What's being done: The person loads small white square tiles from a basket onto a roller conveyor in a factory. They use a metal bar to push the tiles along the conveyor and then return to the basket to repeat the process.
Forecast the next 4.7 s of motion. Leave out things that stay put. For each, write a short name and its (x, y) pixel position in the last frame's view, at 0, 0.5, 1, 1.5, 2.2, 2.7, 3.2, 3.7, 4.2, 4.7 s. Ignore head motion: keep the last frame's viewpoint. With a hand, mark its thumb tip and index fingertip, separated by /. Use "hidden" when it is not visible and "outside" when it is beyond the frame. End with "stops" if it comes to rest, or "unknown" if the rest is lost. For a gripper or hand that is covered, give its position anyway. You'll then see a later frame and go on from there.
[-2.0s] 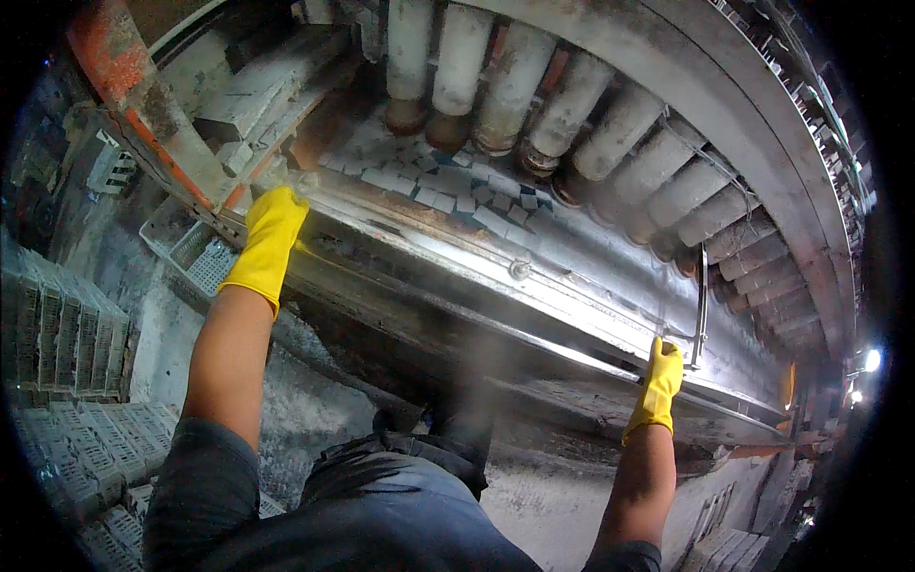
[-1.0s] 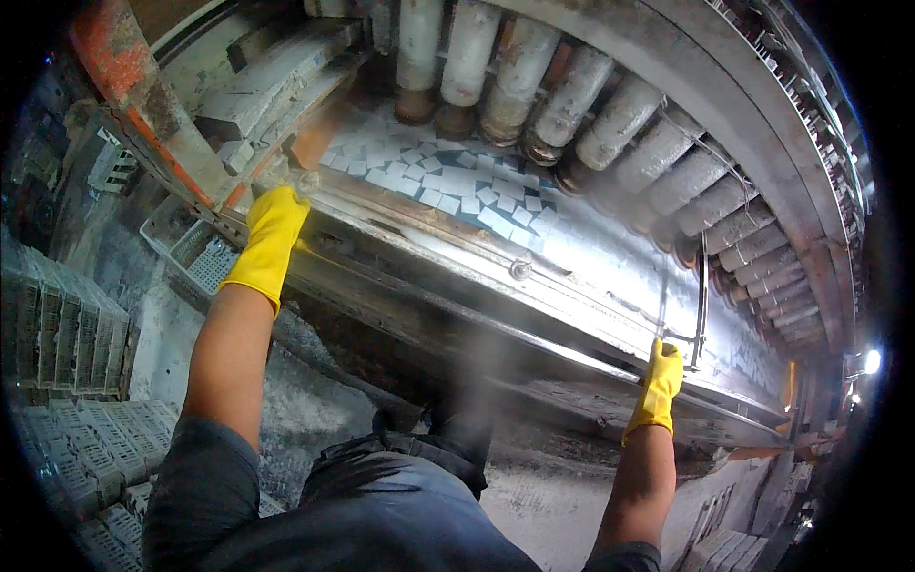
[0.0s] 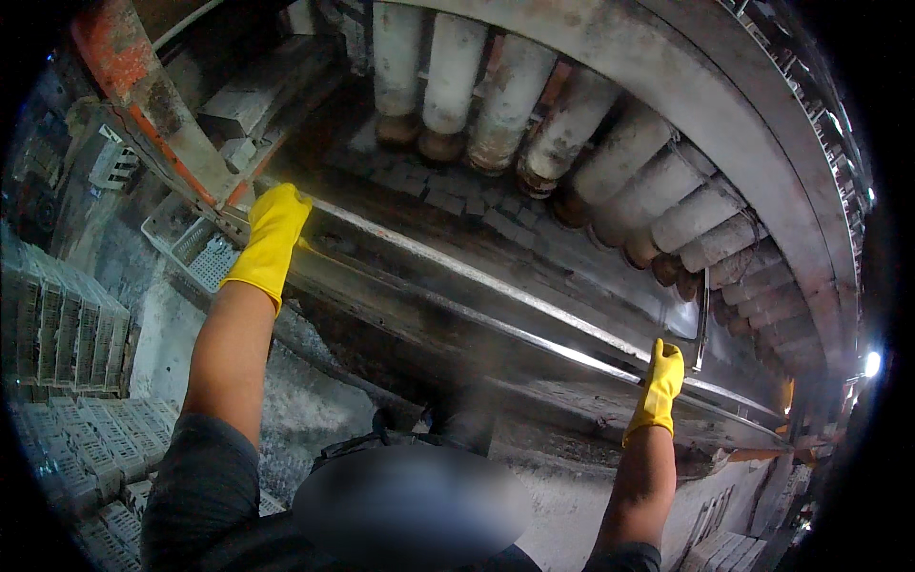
left hand: (305, 200)/(291, 195) (308, 197)/(292, 193) (309, 194)/(292, 191) (311, 192)/(297, 183) (303, 196)/(287, 194) (295, 198)/(280, 196) (293, 196)/(280, 195) (294, 194)/(283, 194) (296, 191)/(286, 189) (329, 201)/(321, 200)

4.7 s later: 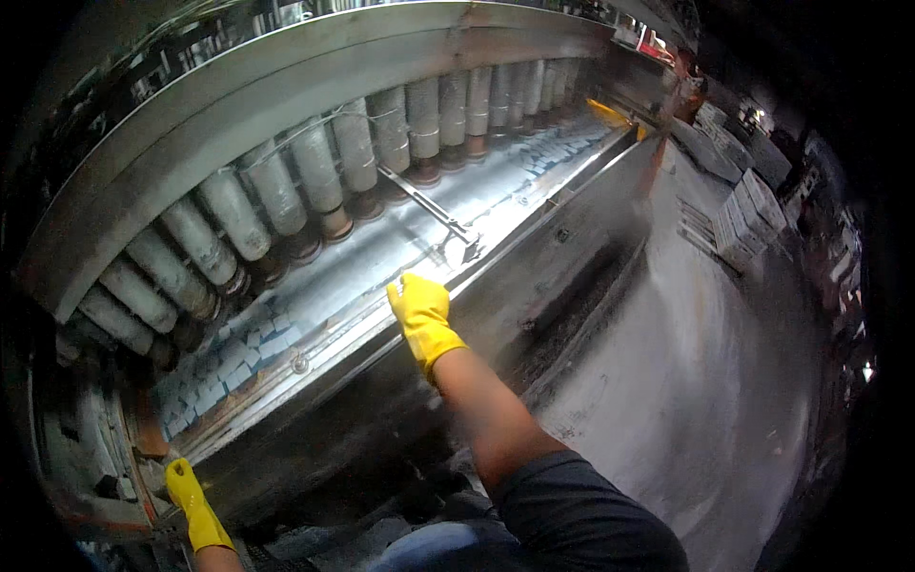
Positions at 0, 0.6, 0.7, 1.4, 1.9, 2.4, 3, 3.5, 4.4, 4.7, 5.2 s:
left hand: (178, 461)/(177, 465) (173, 455)/(171, 460) (178, 452)/(177, 457) (178, 455)/(173, 460) (164, 435)/(159, 438) (164, 431)/(163, 433) (176, 444)/(174, 451) (181, 455)/(180, 462) stops
right hand: (388, 285)/(403, 284) (384, 283)/(397, 282) (390, 283)/(404, 281) (394, 300)/(405, 295) (381, 289)/(386, 288) (375, 274)/(381, 274) (390, 297)/(402, 294) (393, 306)/(406, 300) stops

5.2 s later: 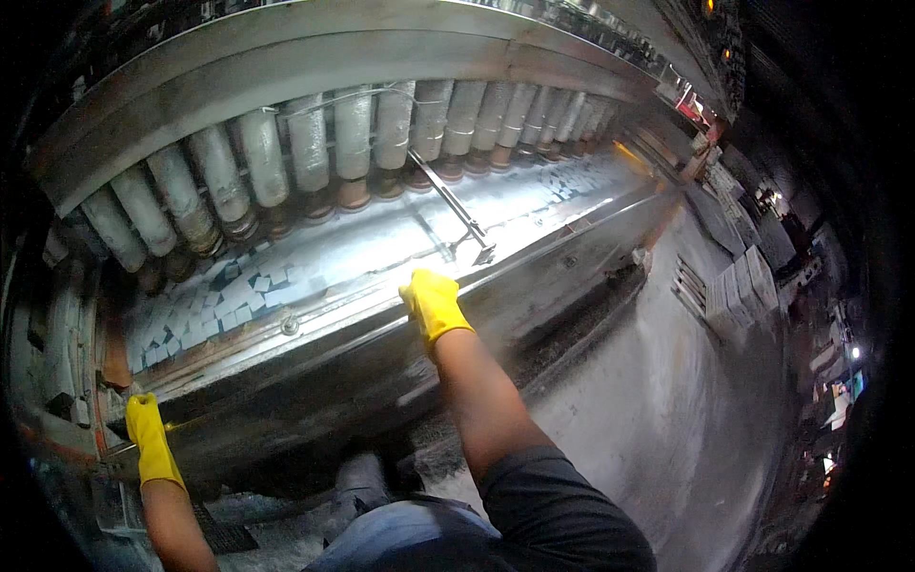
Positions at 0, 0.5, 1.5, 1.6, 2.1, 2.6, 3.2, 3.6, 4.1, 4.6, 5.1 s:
right hand: (402, 287)/(417, 284) (413, 286)/(429, 287) (409, 280)/(426, 276) (408, 278)/(425, 274) (399, 273)/(415, 268) (397, 270)/(413, 264) (408, 277)/(425, 273) (412, 279)/(429, 274) (410, 280)/(426, 276) (418, 283)/(434, 280) (422, 285)/(439, 281)

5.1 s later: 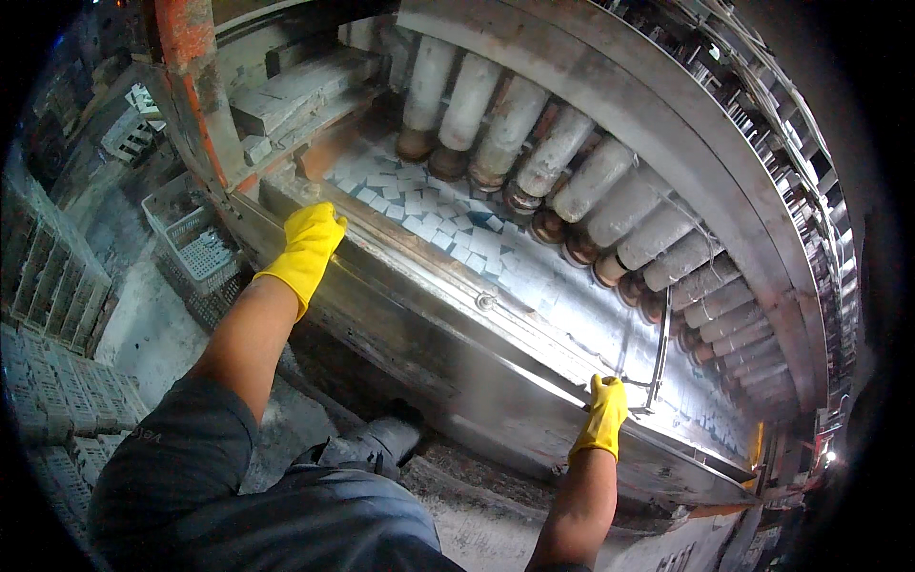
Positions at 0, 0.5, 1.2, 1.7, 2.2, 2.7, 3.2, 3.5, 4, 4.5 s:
left hand: (342, 218)/(327, 215) (342, 221)/(327, 215) (344, 215)/(329, 209) (344, 214)/(330, 208) (344, 209)/(330, 202) (346, 204)/(333, 200) (351, 202)/(336, 197) (346, 205)/(333, 198) (343, 212)/(329, 206) (345, 213)/(331, 206)
right hand: (594, 376)/(602, 385) (595, 380)/(603, 389) (596, 368)/(603, 377) (595, 367)/(604, 376) (595, 357)/(604, 367) (596, 349)/(605, 356) (596, 348)/(608, 353) (596, 352)/(607, 358) (596, 362)/(604, 371) (594, 362)/(605, 369)

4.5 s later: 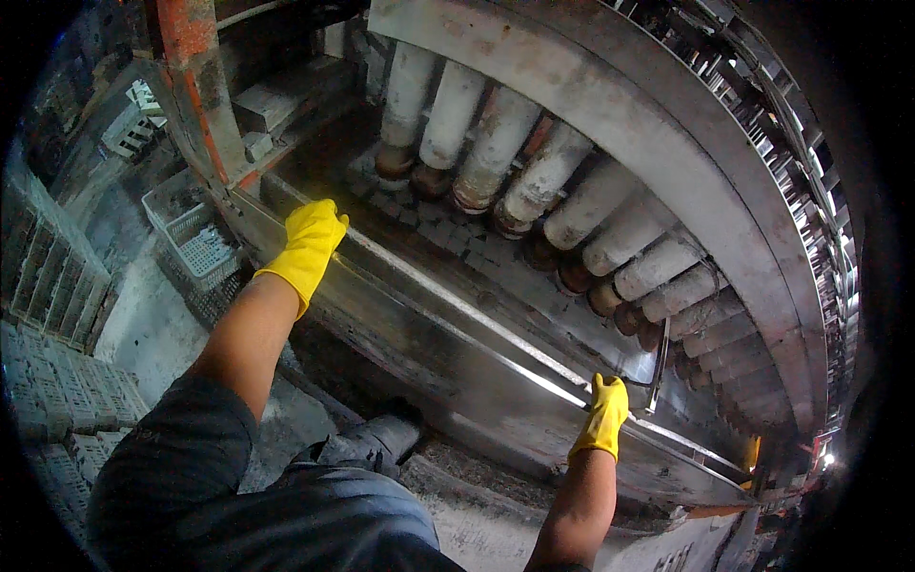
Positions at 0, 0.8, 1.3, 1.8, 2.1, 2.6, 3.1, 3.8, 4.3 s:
right hand: (595, 375)/(606, 382) (596, 386)/(604, 393) (594, 390)/(602, 397) (596, 390)/(605, 397) (595, 383)/(604, 390) (596, 377)/(605, 384) (597, 371)/(606, 380) (599, 358)/(608, 363) (600, 360)/(609, 365)

